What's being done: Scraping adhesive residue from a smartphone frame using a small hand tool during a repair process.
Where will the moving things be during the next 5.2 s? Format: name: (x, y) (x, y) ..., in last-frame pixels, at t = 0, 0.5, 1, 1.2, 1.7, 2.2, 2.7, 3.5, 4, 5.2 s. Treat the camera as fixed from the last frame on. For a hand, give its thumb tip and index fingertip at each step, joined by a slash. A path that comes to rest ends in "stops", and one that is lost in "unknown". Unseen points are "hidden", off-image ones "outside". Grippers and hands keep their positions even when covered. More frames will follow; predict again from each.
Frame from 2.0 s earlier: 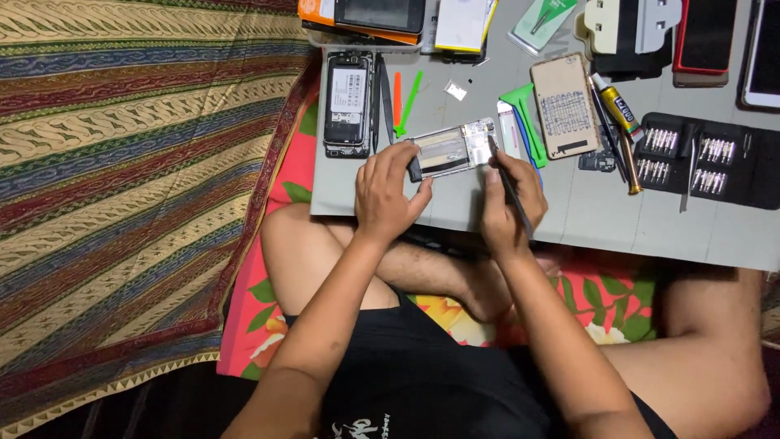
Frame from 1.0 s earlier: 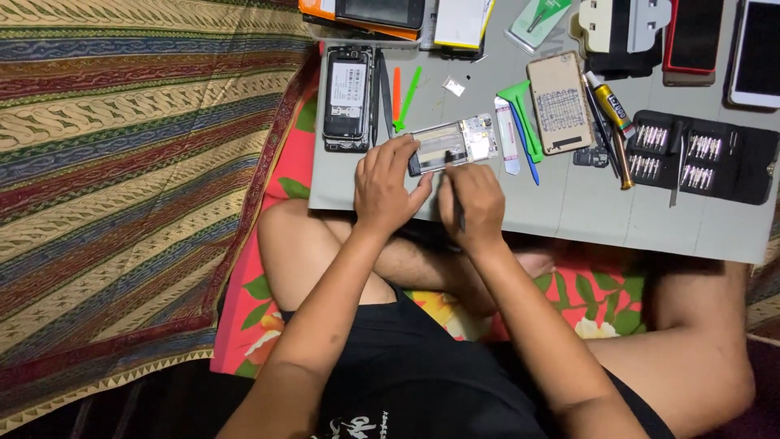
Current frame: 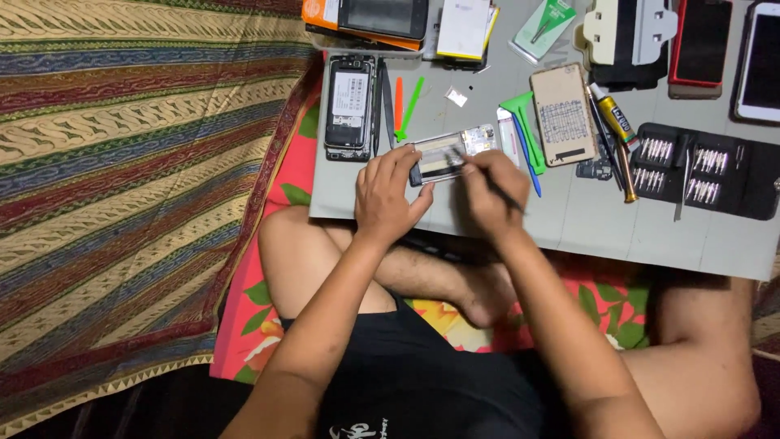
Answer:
thin black brush: (490, 184) (539, 109) stops
flat metal scraper with green print: (507, 134) (507, 134) (507, 134) (507, 134) (507, 134) (507, 134) (507, 134) (507, 134) (502, 139) (529, 147)
right hand: (467, 165)/(467, 164) (567, 139)/(576, 102) (512, 158)/(522, 149) (509, 157)/(526, 154) (546, 143)/(563, 131) (531, 144)/(533, 139) (545, 144)/(552, 129) (514, 159)/(528, 156) (505, 174)/(510, 168) (531, 166)/(538, 164)

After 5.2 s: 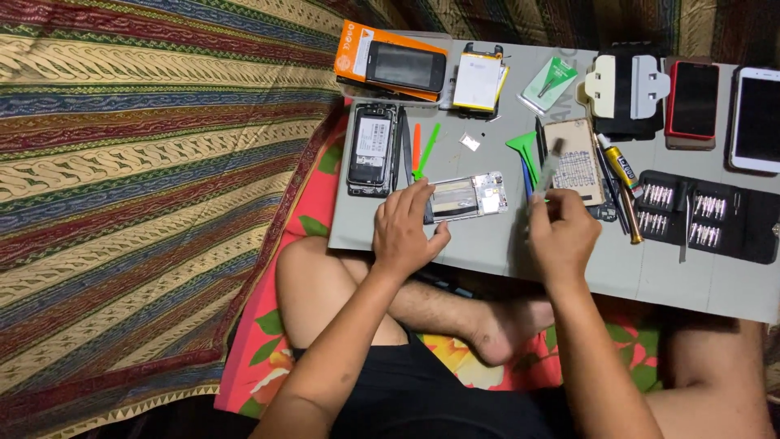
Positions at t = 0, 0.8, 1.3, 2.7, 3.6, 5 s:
flat metal scraper with green print: (544, 183) (512, 194) (507, 194) stops
left hand: (444, 224)/(433, 188) (444, 222)/(442, 201) (444, 219)/(443, 209) stops
right hand: (540, 201)/(546, 199) (484, 203)/(488, 192) (481, 206)/(486, 197) stops

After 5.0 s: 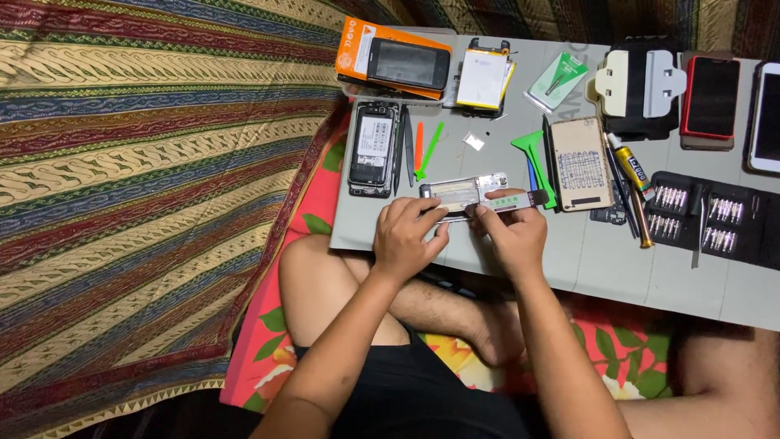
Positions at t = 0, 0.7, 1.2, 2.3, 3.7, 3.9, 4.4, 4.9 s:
flat metal scraper with green print: (507, 202) (508, 192) (503, 190) (498, 184) (501, 186) stops
right hand: (483, 211)/(487, 198) (485, 199)/(488, 190) (479, 199)/(486, 201) (479, 194)/(482, 209) (476, 195)/(480, 207) (477, 196)/(480, 206) (479, 198)/(480, 193) (484, 191)/(482, 198)

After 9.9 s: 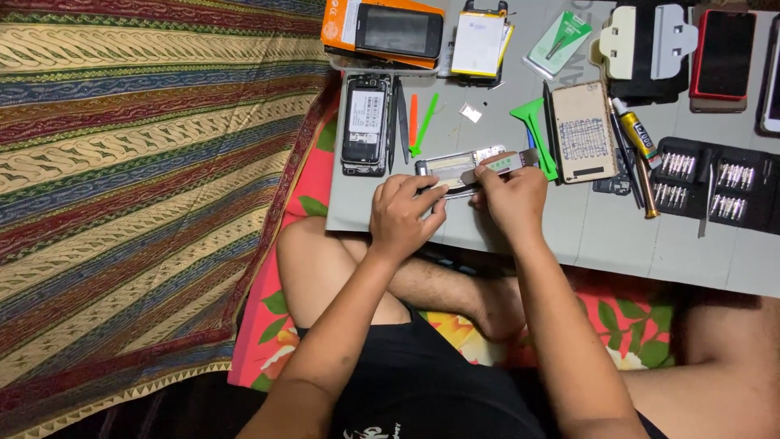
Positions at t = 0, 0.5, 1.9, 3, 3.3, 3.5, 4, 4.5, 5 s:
flat metal scraper with green print: (502, 166) (498, 164) (501, 162) (509, 162) (512, 176) (512, 182) (517, 182) stops
left hand: (441, 195)/(445, 191) (440, 196)/(445, 190) (439, 194)/(443, 189) (441, 195)/(444, 189) (441, 199)/(439, 180) (455, 206)/(453, 185) (446, 190)/(448, 194) (439, 190)/(427, 184) (430, 184)/(421, 183)
right hand: (484, 168)/(479, 177) (482, 169)/(478, 189) (484, 165)/(478, 176) (487, 164)/(484, 168) (490, 176)/(491, 171) (482, 183)/(487, 175) (493, 185)/(495, 175) stops

